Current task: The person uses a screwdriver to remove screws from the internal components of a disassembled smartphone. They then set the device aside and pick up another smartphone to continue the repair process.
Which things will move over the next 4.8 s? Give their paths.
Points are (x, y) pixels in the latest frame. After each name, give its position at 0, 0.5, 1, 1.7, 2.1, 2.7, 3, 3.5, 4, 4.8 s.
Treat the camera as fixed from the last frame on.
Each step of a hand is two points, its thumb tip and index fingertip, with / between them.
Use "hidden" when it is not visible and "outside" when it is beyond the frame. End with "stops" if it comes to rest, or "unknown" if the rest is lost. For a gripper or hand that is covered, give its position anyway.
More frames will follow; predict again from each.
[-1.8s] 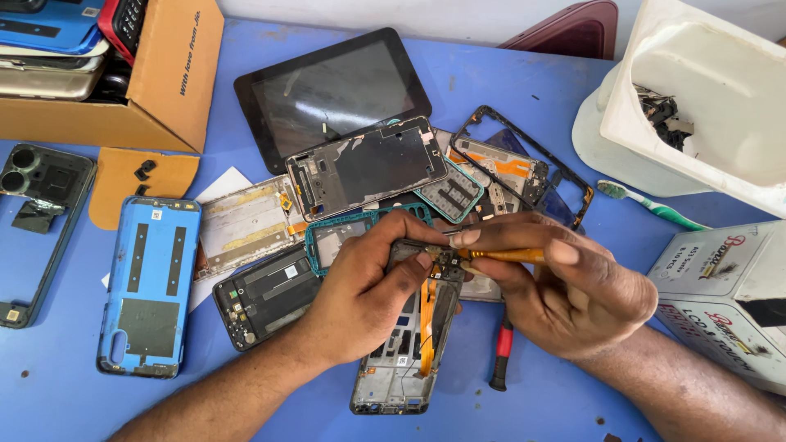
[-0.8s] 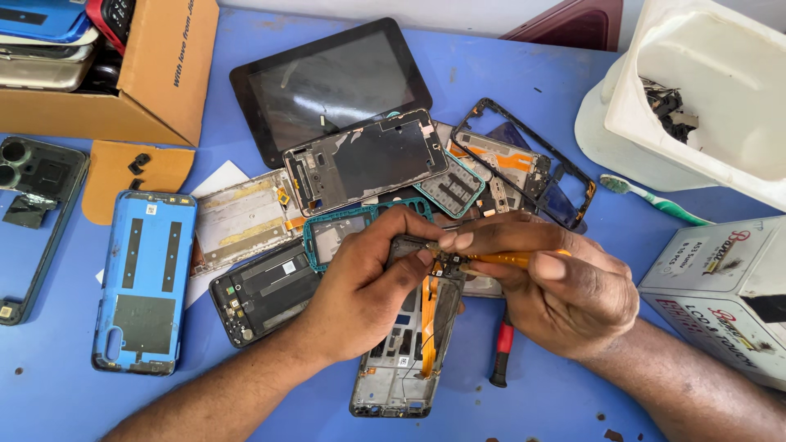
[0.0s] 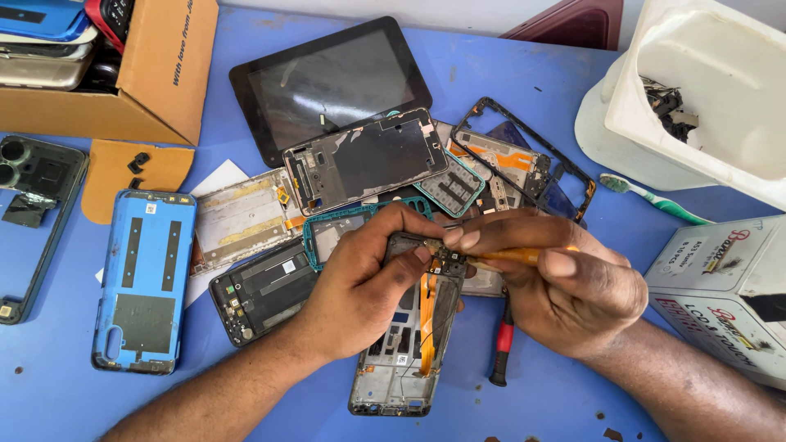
orange precision screwdriver: (516, 255) (512, 259) (507, 262) (504, 258) (510, 255) (534, 263) (540, 249) (535, 246) (542, 236) (545, 234)
grey phone chassis with orange flex cables: (405, 331) (408, 333) (404, 329) (404, 325) (403, 328) (411, 341) (412, 347) stops
left hand: (427, 251)/(442, 239) (432, 255)/(446, 244) (425, 251)/(441, 241) (424, 246)/(443, 235) (423, 249)/(442, 238) (435, 269)/(447, 262) (425, 288)/(441, 271) (436, 275)/(456, 266) (436, 275)/(457, 264) (438, 281)/(460, 271)
right hand: (504, 251)/(536, 241) (475, 266)/(528, 258) (464, 274)/(514, 266) (470, 274)/(528, 266) (496, 255)/(549, 251) (508, 261)/(589, 243) (505, 253)/(594, 199) (503, 262)/(599, 198) (507, 261)/(603, 182) (508, 268)/(610, 179)

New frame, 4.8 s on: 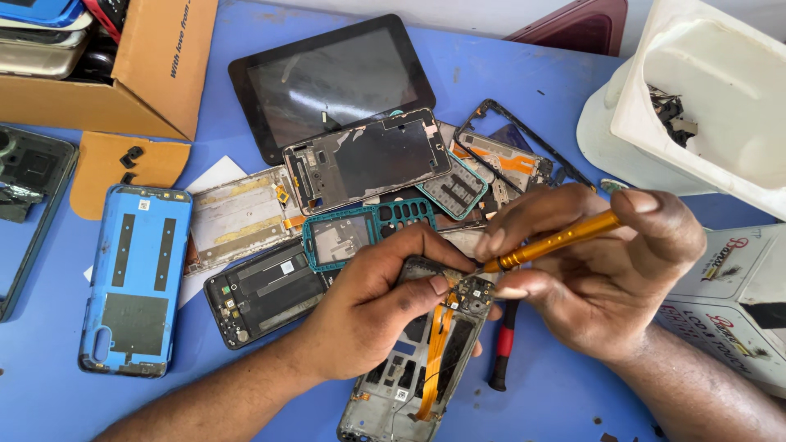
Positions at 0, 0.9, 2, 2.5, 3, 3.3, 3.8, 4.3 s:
orange precision screwdriver: (555, 241) (547, 240) (549, 270) (514, 297) (490, 290) (502, 280) (500, 271) (506, 284)
grey phone chassis with orange flex cables: (414, 357) (411, 353) (347, 366) outside outside outside outside outside
left hand: (440, 287)/(463, 277) (440, 283)/(458, 275) (293, 237)/(348, 162) (158, 416)/(164, 361) (260, 413)/(224, 393) (267, 423)/(231, 402) (247, 405)/(206, 384) (159, 436)/(84, 401)
right hand: (514, 275)/(626, 184) (503, 271)/(614, 182) (510, 277)/(599, 229) (482, 311)/(539, 258) (471, 303)/(503, 252) (484, 289)/(523, 238) (487, 275)/(527, 230) (491, 282)/(534, 249)

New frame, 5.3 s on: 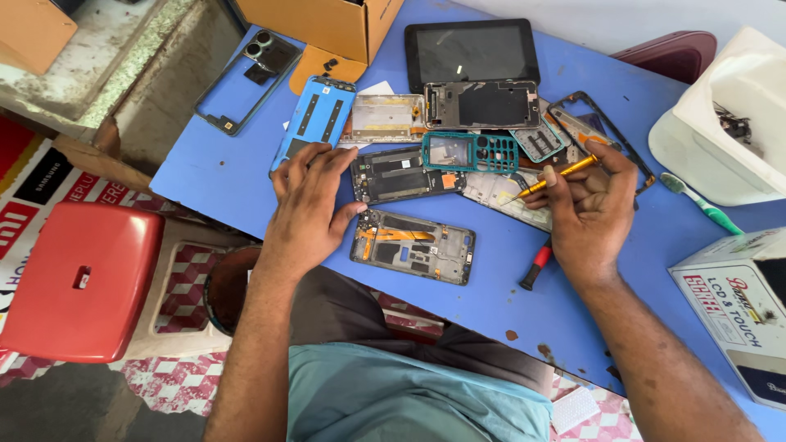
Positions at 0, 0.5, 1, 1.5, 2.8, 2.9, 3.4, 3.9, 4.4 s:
orange precision screwdriver: (560, 174) (556, 174) (557, 176) (568, 192) (476, 194) (476, 193) (478, 208) (489, 185) (496, 180)
black smartphone with open back: (403, 174) (397, 177) (398, 176) (398, 175) (395, 160) (394, 160) (388, 161) stops
teal keypad phone housing: (470, 152) (474, 174) (470, 173) (466, 175) (469, 170) (470, 169) (475, 157) (476, 156) (484, 142)
left hand: (367, 209)/(351, 149) (365, 218)/(342, 151) (364, 220)/(341, 152) (367, 220)/(335, 152) (360, 204)/(347, 145) (359, 198)/(347, 147) (355, 197)/(339, 147) (356, 197)/(339, 147) (352, 194)/(338, 155)
right hand: (552, 173)/(589, 145) (549, 173)/(584, 149) (552, 175)/(591, 161) (561, 188)/(596, 170) (466, 238)/(460, 200) (463, 238)/(458, 197) (497, 232)/(480, 210) (479, 218)/(482, 193) (487, 206)/(489, 187)

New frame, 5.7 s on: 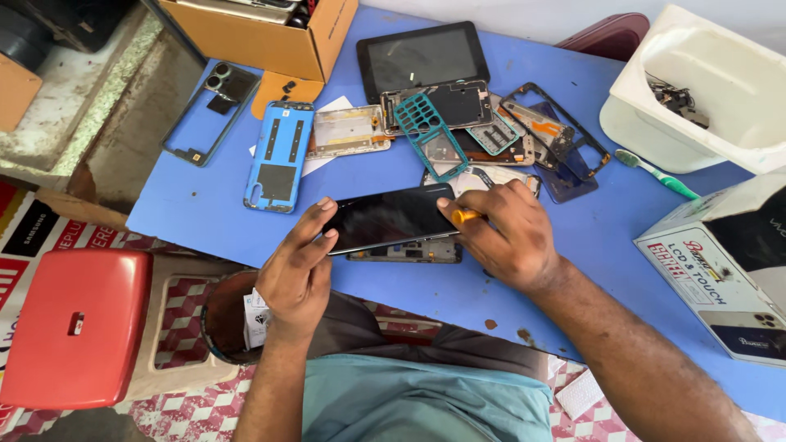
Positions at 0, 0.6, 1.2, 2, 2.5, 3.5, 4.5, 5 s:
orange precision screwdriver: (464, 216) (523, 219) (523, 227) (593, 115) (586, 106) (527, 147) (563, 144) (569, 160)
grey phone chassis with orange flex cables: (405, 252) (394, 243) (348, 164) stops
black smartphone with open back: (387, 217) (428, 196) (426, 218) (493, 121) (497, 119) (464, 118) (441, 118) (461, 157)
left hand: (329, 237)/(331, 231) (379, 255)/(354, 207) (353, 225)/(366, 188) (424, 104)/(429, 100) (413, 108)/(433, 108) (423, 86)/(444, 45) (402, 67)/(458, 48) (450, 100)/(503, 98)
right hand: (446, 216)/(455, 216) (493, 192)/(496, 199) (494, 205)/(502, 206) (586, 146)/(559, 138) (593, 140)/(565, 138) (514, 168)/(495, 140) (533, 157)/(594, 100) (524, 170)/(561, 147)

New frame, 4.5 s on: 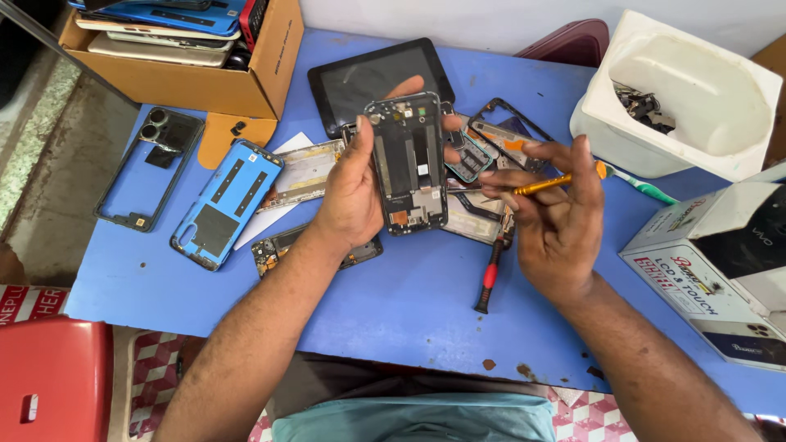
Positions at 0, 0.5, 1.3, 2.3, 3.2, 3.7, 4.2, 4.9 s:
orange precision screwdriver: (549, 183) (557, 198) (542, 227) (577, 207) (542, 215) (536, 219) (527, 254) (570, 168)
black smartphone with open back: (409, 162) (437, 206) (448, 224) stops
left hand: (356, 115)/(418, 78) (416, 150)/(476, 129) (435, 172)/(497, 171) (430, 163)/(500, 173) (451, 179)/(495, 176) (440, 172)/(493, 174) stops
right hand: (516, 193)/(580, 138) (508, 208)/(546, 186) (502, 211)/(514, 215) (525, 208)/(561, 192) (503, 197)/(513, 202) (500, 202)/(515, 205) (491, 224)/(499, 232) (520, 190)/(542, 183)

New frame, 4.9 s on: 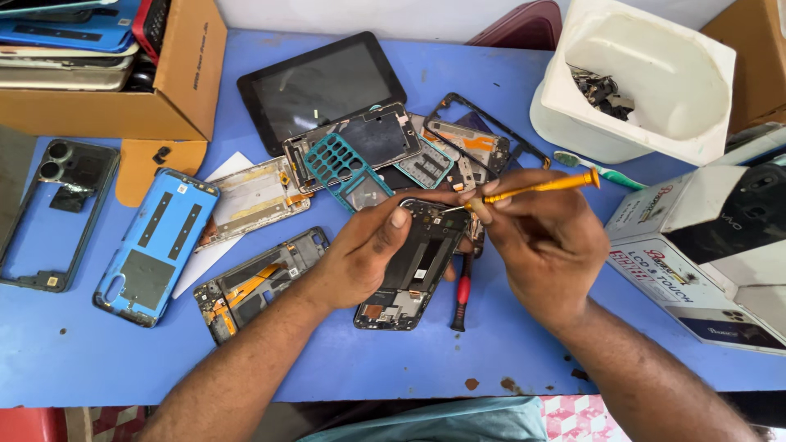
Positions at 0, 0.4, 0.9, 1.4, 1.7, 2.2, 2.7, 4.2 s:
orange precision screwdriver: (537, 188) (536, 246) (532, 255) (531, 180) (537, 222) (536, 184) (524, 184) (501, 190)
right hand: (486, 213)/(509, 207) (484, 232)/(495, 243) (473, 234)/(491, 249) (489, 205)/(513, 199) (494, 216)/(512, 225) (492, 209)/(516, 202) (488, 212)/(510, 208) (478, 198)/(498, 184)

